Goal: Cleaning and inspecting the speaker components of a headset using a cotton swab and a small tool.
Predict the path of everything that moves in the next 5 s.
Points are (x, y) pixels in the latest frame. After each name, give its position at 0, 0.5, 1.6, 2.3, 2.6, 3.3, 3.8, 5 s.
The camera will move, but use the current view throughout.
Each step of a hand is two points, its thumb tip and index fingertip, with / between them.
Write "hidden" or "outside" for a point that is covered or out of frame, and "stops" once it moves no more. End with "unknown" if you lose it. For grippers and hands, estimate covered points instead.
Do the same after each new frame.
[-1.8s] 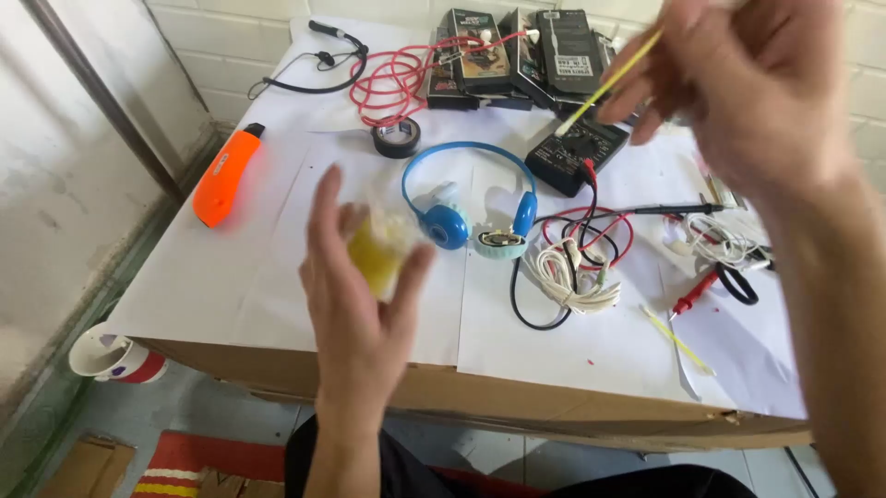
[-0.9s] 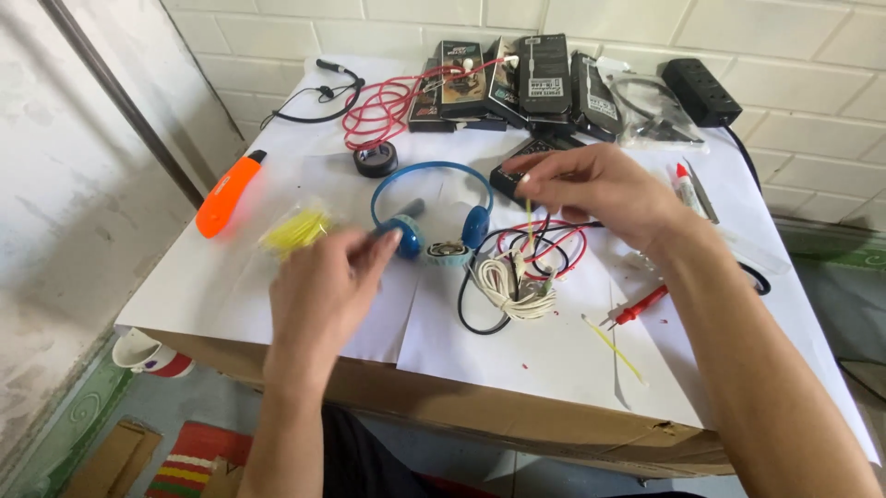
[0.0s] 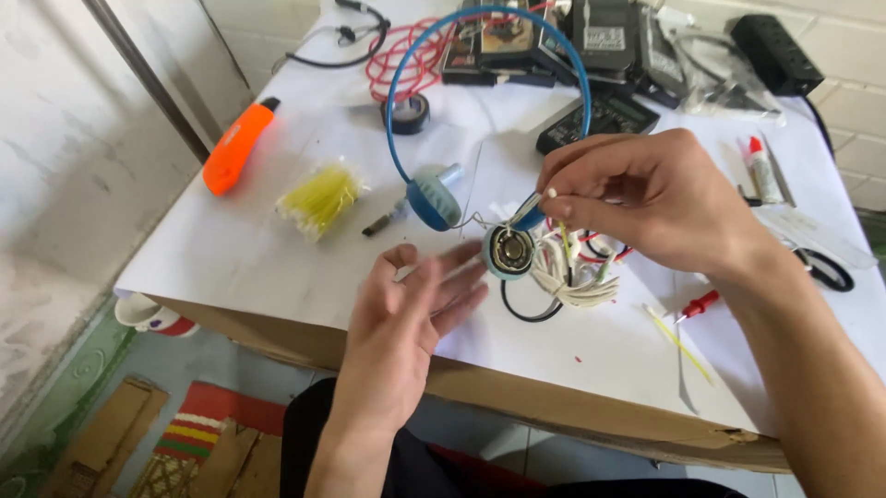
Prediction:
blue headset: (526, 213) (520, 226) (526, 272) (512, 281) (509, 291) (484, 289) (498, 287) (503, 291)
yellow cotton swab: (563, 241) (557, 260) (582, 288) (560, 297) (556, 301) (557, 300) (545, 263) (557, 311)
left hand: (424, 271)/(427, 271) (446, 302)/(441, 211) (493, 295)/(525, 275) (473, 312)/(499, 221) (471, 322)/(510, 229) (440, 315)/(481, 227) (472, 334)/(488, 237) (485, 333)/(492, 250)
right hand: (554, 216)/(545, 207) (565, 247)/(559, 227) (602, 287)/(591, 277) (555, 309)/(549, 289) (555, 306)/(547, 291) (553, 314)/(568, 294) (573, 272)/(585, 248) (543, 318)/(542, 303)

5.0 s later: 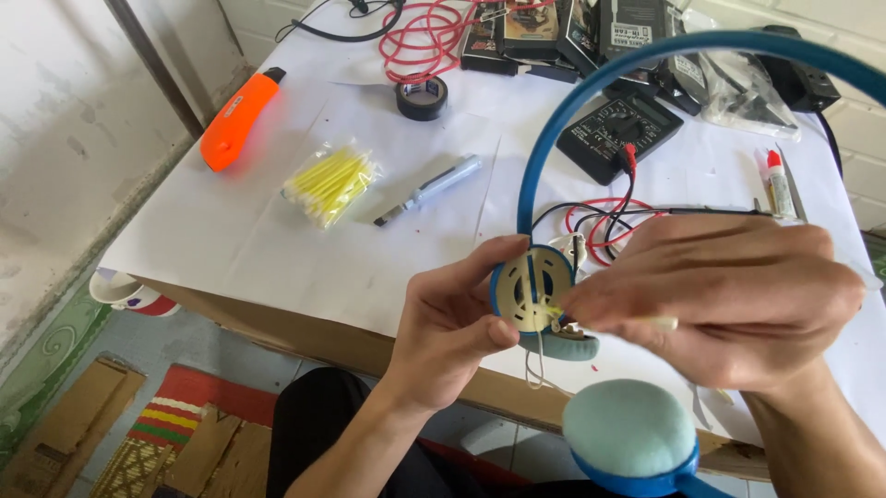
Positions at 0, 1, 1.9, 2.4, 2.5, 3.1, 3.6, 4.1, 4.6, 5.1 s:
blue headset: (533, 289) (523, 297) (509, 280) (516, 284) (516, 288) (560, 269) (571, 216) (561, 233) (561, 248) (548, 241)
yellow cotton swab: (609, 317) (619, 265) (609, 278) (606, 254) (607, 257) (641, 260) (652, 212) (622, 197) (607, 202) (630, 211)
left hand: (520, 336)/(526, 242) (487, 333)/(517, 240) (479, 315)/(500, 228) (482, 320)/(508, 230) (479, 325)/(508, 231) (522, 306)/(550, 209) (542, 243)/(554, 156) (529, 243)/(566, 182) (528, 249)/(585, 219) (495, 226)/(553, 249)
right hand: (590, 323)/(593, 307) (602, 284)/(613, 273) (601, 287)/(607, 285) (600, 267)/(614, 250) (598, 266)/(604, 257) (628, 273)/(632, 259) (650, 228)/(663, 203) (610, 208)/(618, 191) (590, 223)/(597, 200) (632, 222)/(650, 211)

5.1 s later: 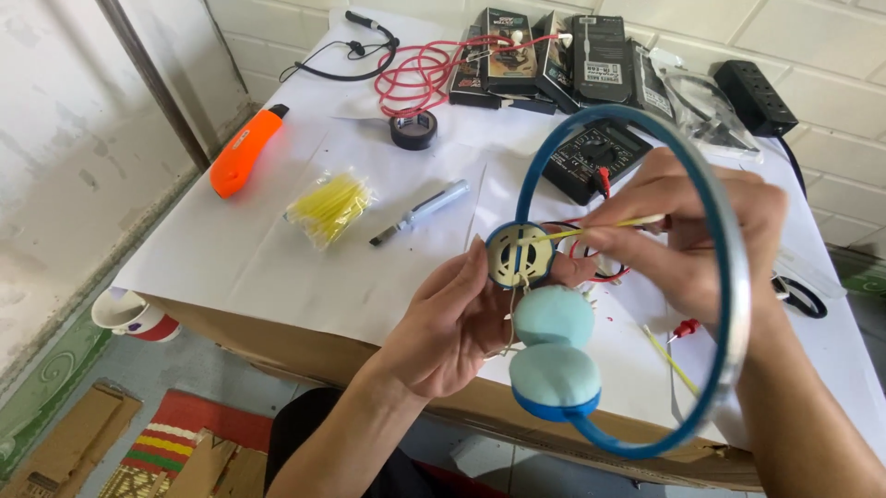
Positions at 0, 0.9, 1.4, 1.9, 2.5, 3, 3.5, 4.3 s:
blue headset: (521, 256) (515, 253) (514, 254) (514, 252) (509, 252) (506, 252) (504, 247) (502, 243)
yellow cotton swab: (588, 230) (537, 256) (534, 252) (559, 246) (548, 241) (608, 178) (620, 149) (601, 142)
left hand: (474, 244)/(525, 264) (476, 242)/(535, 241) (479, 245)/(526, 257) (472, 237)/(528, 263) (471, 236)/(524, 261) (472, 237)/(536, 243) (465, 231)/(529, 237) (465, 226)/(526, 233)
right hand: (591, 239)/(605, 229) (548, 273)/(542, 255) (529, 263)/(536, 254) (562, 246)/(560, 241) (546, 249)/(554, 268) (619, 193)/(619, 183) (681, 150)/(691, 171) (640, 163)/(602, 153)

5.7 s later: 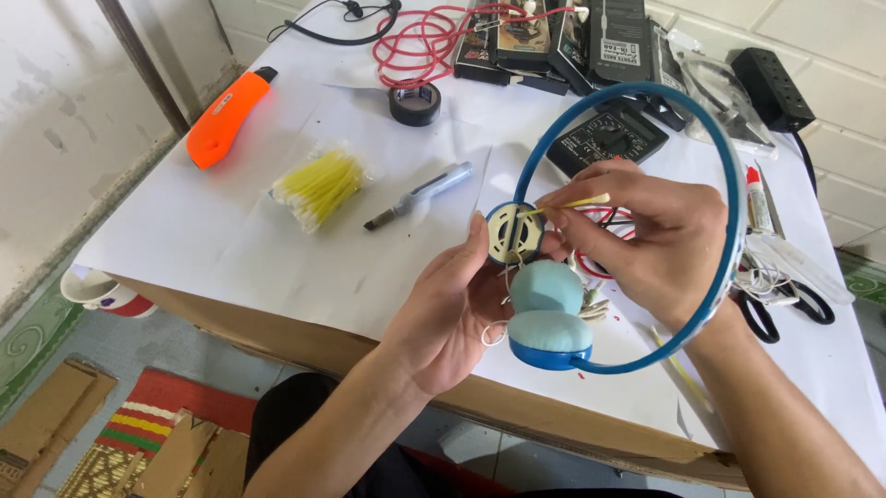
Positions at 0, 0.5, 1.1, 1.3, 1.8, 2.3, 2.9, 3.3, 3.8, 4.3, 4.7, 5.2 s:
yellow cotton swab: (565, 206) (545, 248) (591, 216) (569, 232) (582, 216) (559, 227) (587, 205) (585, 203) (578, 213) (555, 233) (550, 242) (561, 235)
left hand: (473, 214)/(531, 245) (473, 215)/(525, 251) (476, 214)/(542, 229) (475, 216)/(537, 230) (478, 215)/(543, 230) (478, 217)/(533, 249) (476, 212)/(547, 228) (484, 218)/(553, 237) (481, 219)/(544, 239) (482, 223)/(529, 252) (478, 222)/(525, 253) (475, 220)/(537, 244)
right hand: (556, 228)/(555, 207) (544, 272)/(536, 248) (583, 234)/(580, 209) (572, 249)/(564, 234) (575, 234)/(579, 214) (555, 243)/(553, 226) (580, 216)/(584, 208) (571, 213)/(573, 203) (564, 227)/(563, 220) (550, 244)/(547, 237) (549, 256)/(549, 247) (564, 251)/(558, 236)

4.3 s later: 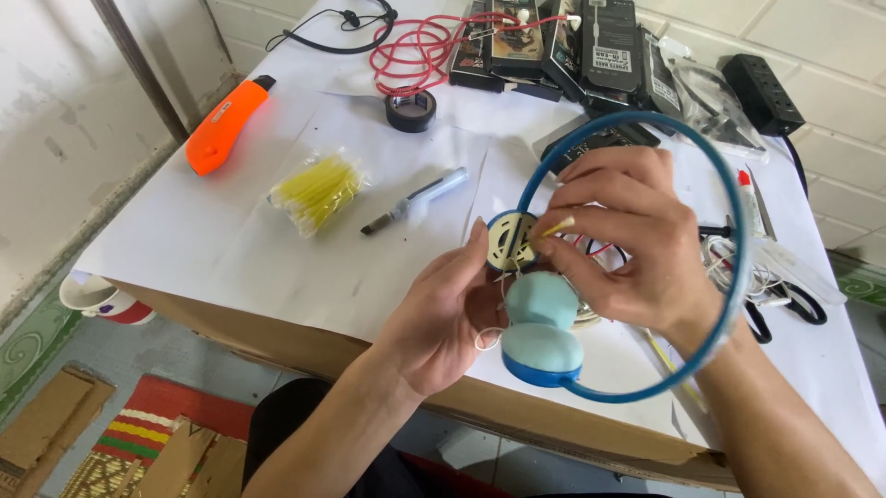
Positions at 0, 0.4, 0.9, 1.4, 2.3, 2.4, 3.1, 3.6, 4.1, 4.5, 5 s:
yellow cotton swab: (545, 234) (540, 243) (551, 236) (550, 225) (562, 204) (557, 207) (538, 232) (529, 241) (544, 227) (544, 214) (547, 214)
left hand: (474, 225)/(521, 254) (470, 224)/(517, 255) (468, 222)/(529, 246) (475, 226)/(523, 258) (472, 224)/(532, 237) (469, 223)/(528, 237) (471, 224)/(515, 252) (468, 225)/(510, 255) (469, 223)/(516, 251) (462, 224)/(521, 241) (458, 221)/(521, 242)
right hand: (541, 245)/(538, 238) (540, 257)/(539, 248) (555, 251)/(548, 237) (538, 244)/(537, 232) (553, 212)/(550, 206) (548, 214)/(546, 205) (534, 256)/(530, 245) (528, 267)/(521, 254) (533, 244)/(530, 231) (533, 230)/(533, 210) (540, 226)/(537, 207)

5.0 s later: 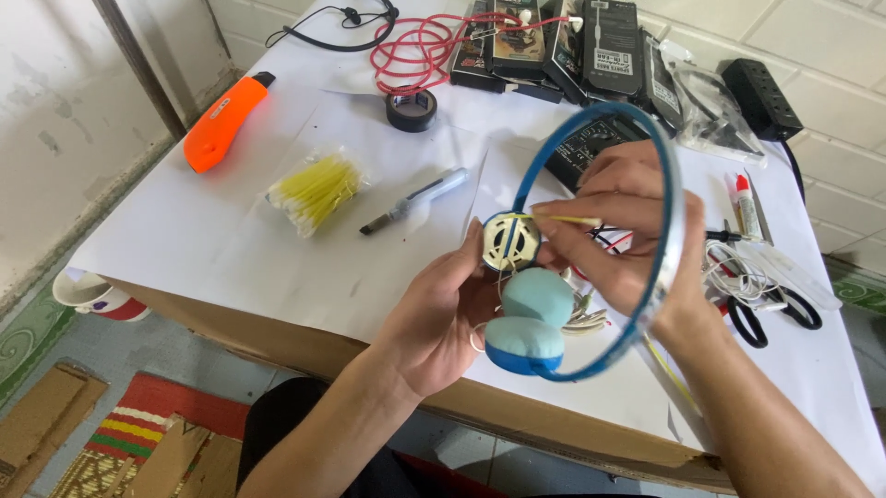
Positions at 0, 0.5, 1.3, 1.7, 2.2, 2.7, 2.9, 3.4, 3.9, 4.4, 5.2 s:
blue headset: (511, 242) (511, 241) (513, 241) (512, 243) (511, 242) (509, 241) (512, 240) (485, 247) (427, 224) (435, 242) (473, 267)
yellow cotton swab: (554, 217) (556, 218) (580, 224) (621, 172) (524, 229) (542, 228) (561, 214) (795, 228) (749, 206) (710, 188) (710, 188)
left hand: (464, 221)/(526, 245) (471, 223)/(520, 248) (470, 223)/(532, 242) (473, 218)/(537, 234) (474, 223)/(530, 241) (471, 224)/(521, 247) (468, 222)/(525, 238) (447, 231)/(509, 231) (382, 235)/(437, 205) (395, 249)/(460, 221) (377, 206)/(370, 142)
right hand: (546, 229)/(544, 209) (537, 230)/(535, 216) (556, 255)/(560, 239) (613, 201)/(609, 194) (516, 249)/(520, 231) (528, 252)/(528, 234) (544, 256)/(537, 222) (788, 260)/(771, 248) (857, 227)/(850, 222) (738, 97)/(720, 133) (552, 99)/(522, 72)

